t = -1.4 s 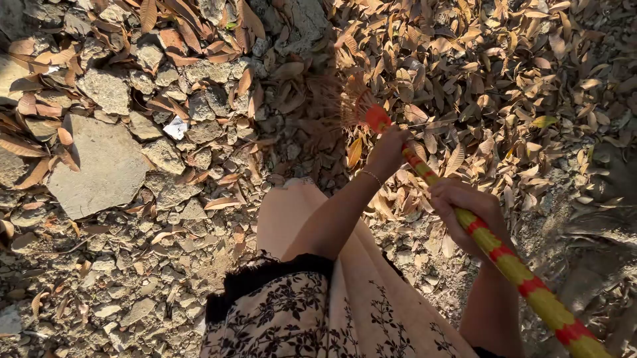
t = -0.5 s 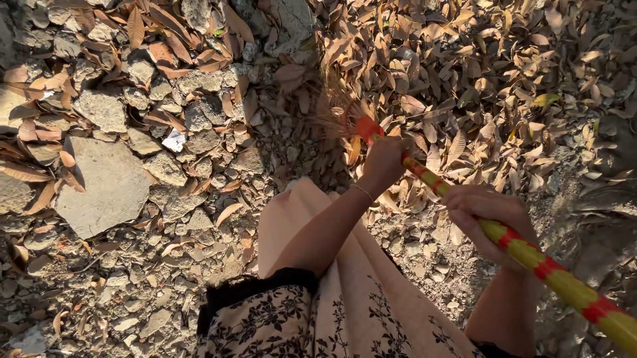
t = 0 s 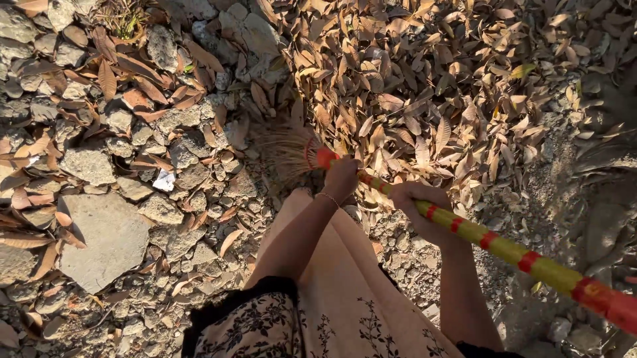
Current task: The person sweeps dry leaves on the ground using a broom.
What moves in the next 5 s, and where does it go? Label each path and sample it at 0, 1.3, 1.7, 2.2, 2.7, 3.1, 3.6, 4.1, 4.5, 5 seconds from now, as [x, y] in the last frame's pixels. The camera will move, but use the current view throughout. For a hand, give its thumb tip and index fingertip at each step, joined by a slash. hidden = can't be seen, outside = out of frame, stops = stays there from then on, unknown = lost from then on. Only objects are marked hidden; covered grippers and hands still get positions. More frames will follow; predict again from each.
broom with red and yellow striped handle: [372, 181] [435, 133] [444, 201] [434, 138] [472, 237] [435, 190] [507, 273] [463, 244] [442, 158] [483, 269]
pile of dry brown leaves: [403, 85] [457, 72] [442, 78] [458, 79] [450, 83] [456, 81] [498, 123] [475, 99] [469, 36] [480, 18]
crumpled white paper scrap: hidden hidden hidden hidden hidden [357, 144] [378, 150] [369, 145] [376, 143] [376, 143]
left hand: [354, 175]/[362, 167] [433, 107]/[434, 98] [422, 212]/[424, 201] [439, 107]/[439, 97] [446, 246]/[459, 243] [406, 172]/[411, 175] [477, 255]/[478, 255] [438, 229]/[441, 232] [436, 143]/[432, 139] [470, 263]/[466, 266]
right hand: [397, 197]/[394, 199] [437, 184]/[438, 190] [543, 220]/[535, 232] [429, 190]/[436, 192] [609, 268]/[595, 280] [483, 225]/[474, 235] outside [511, 290]/[499, 298] [472, 217]/[464, 216] outside

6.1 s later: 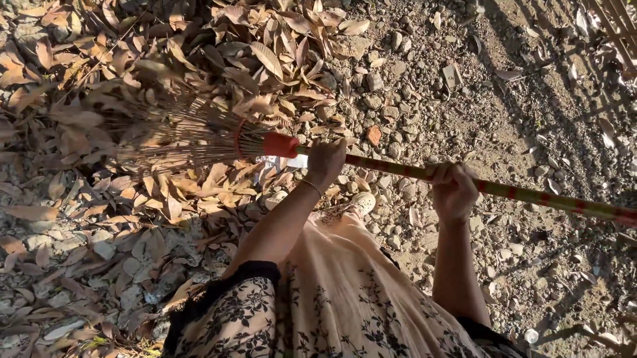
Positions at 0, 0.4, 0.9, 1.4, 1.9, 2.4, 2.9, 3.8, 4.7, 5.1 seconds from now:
broom with red and yellow striped handle: [363, 162] [449, 192] [321, 164] [399, 173] [286, 164] [375, 173] [277, 160] [348, 147] [441, 71] [375, 65]
pile of dry brown leaves: [184, 104] [165, 111] [143, 111] [137, 125] [107, 133] [79, 133] [77, 134] [133, 53] outside outside
crumpled white paper scrap: [284, 161] [284, 161] [278, 161] [270, 161] [264, 162] [258, 164] [272, 157] stops
left hand: [340, 149]/[340, 148] [432, 183]/[437, 183] [299, 163]/[292, 167] [395, 169]/[388, 176] [274, 167]/[270, 166] [373, 177]/[372, 179] [267, 158]/[264, 166] [336, 144]/[330, 147] [417, 87]/[419, 90] [348, 74]/[346, 79]
right hand: [457, 170]/[452, 183] [549, 238]/[544, 245] [389, 171]/[392, 189] [533, 179]/[526, 207] [362, 163]/[367, 179] [480, 164]/[474, 192] [360, 156]/[361, 170] [410, 161]/[404, 170] [503, 43]/[500, 62] [477, 48]/[470, 58]

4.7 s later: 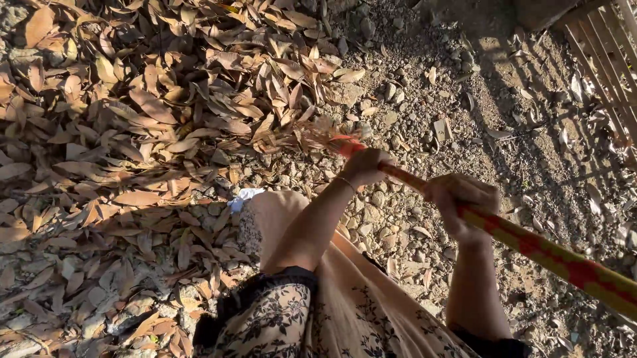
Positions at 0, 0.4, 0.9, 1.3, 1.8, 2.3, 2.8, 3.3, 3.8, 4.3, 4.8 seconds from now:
broom with red and yellow striped handle: [398, 174] [339, 150] [386, 149] [289, 146] [395, 162] [294, 131] [370, 142] [287, 132] [364, 136] [291, 111] [338, 97]
pile of dry brown leaves: [154, 114] [144, 79] [88, 22] [80, 9] [72, 5] [78, 17] [68, 32] [73, 35] [75, 26] [52, 19] outside
left hand: [382, 171]/[384, 174] [318, 147]/[315, 152] [381, 154]/[379, 161] [277, 143]/[276, 149] [393, 165]/[383, 169] [283, 130]/[279, 133] [369, 143]/[357, 151] [277, 135]/[271, 138] [354, 140]/[349, 147] [288, 109]/[285, 112] [330, 95]/[316, 104]
right hand: [445, 183]/[441, 200] [434, 157]/[426, 167] [424, 151]/[415, 160] [366, 157]/[360, 164] [516, 208]/[492, 221] [362, 152]/[353, 156] [512, 183]/[477, 192] [349, 137]/[342, 145] [485, 149]/[460, 158] [335, 117]/[327, 127] [454, 106]/[441, 118]

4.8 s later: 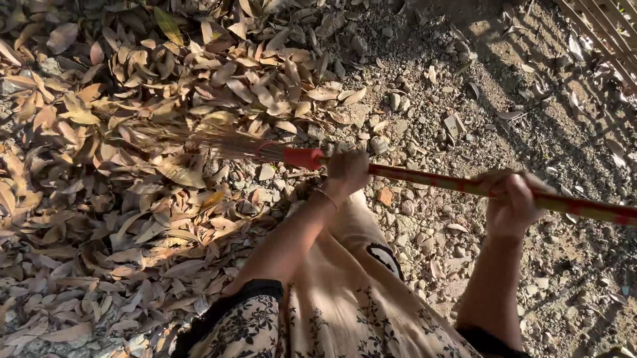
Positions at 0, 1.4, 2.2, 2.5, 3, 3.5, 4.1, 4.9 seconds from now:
broom with red and yellow striped handle: [386, 171] [494, 46] [398, 37] [398, 53] [326, 78] [429, 33] [309, 70] [334, 22]
pile of dry brown leaves: [134, 144] [170, 19] outside [93, 10] [78, 20] [80, 15] outside outside
left hand: [370, 162]/[359, 173] [475, 64]/[475, 62] [377, 52]/[383, 33] [391, 57]/[385, 68] [303, 90]/[309, 81] [420, 38]/[414, 39] [294, 83]/[291, 55] [319, 45]/[316, 27]
right hand: [514, 175]/[506, 191] [617, 0]/[600, 23] outside [445, 31]/[442, 43] [419, 46]/[412, 56] [496, 22]/[484, 39] [399, 52]/[391, 59] outside

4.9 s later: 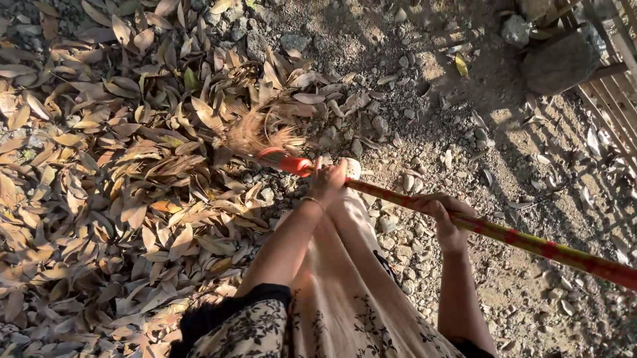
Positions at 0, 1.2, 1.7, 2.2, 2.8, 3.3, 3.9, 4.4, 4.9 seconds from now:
broom with red and yellow striped handle: [363, 187] [401, 109] [529, 39] [357, 74] outside [320, 36] [434, 27] [318, 19] outside
pile of dry brown leaves: [129, 179] [240, 124] [217, 101] [137, 76] [70, 30] [51, 23] outside [43, 1] [0, 29]
left hand: [345, 179]/[345, 163] [366, 108]/[364, 98] [491, 50]/[491, 41] [338, 74]/[331, 90] [419, 14]/[418, 11] [300, 47]/[301, 31] [423, 62]/[420, 68] [301, 39]/[302, 25] [340, 1]/outside
right hand: [431, 207]/[424, 212] [493, 89]/[489, 96] outside [437, 41]/[433, 48] outside outside/[386, 4] outside outside outside

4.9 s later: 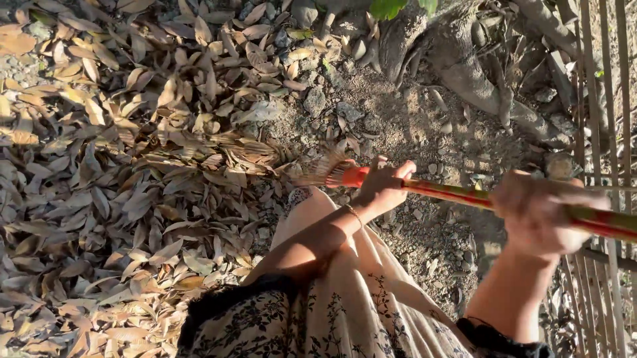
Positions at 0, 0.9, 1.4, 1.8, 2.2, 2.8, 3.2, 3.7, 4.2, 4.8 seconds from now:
broom with red and yellow striped handle: [423, 187] [335, 126] [351, 37] [305, 110] [259, 34] [319, 94] [289, 94] [332, 130] [313, 56] [322, 195]
pile of dry brown leaves: [129, 164] [85, 249] [116, 213] [116, 213] [182, 193] [212, 192] [207, 224] [223, 225] [227, 270] [248, 261]
left hand: [409, 176]/[411, 174] [322, 118]/[322, 106] [340, 56]/[336, 50] [305, 134]/[300, 128] [234, 38]/[224, 35] [324, 109]/[326, 107] [276, 86]/[269, 92] [325, 131]/[322, 129] [301, 72]/[288, 73] [302, 185]/[297, 192]
right hand: [583, 206]/[543, 216] [425, 138]/[414, 131] outside [291, 48]/[315, 47] [288, 27]/[302, 19] outside [332, 70]/[347, 64] [335, 96]/[352, 92] outside [362, 199]/[365, 194]

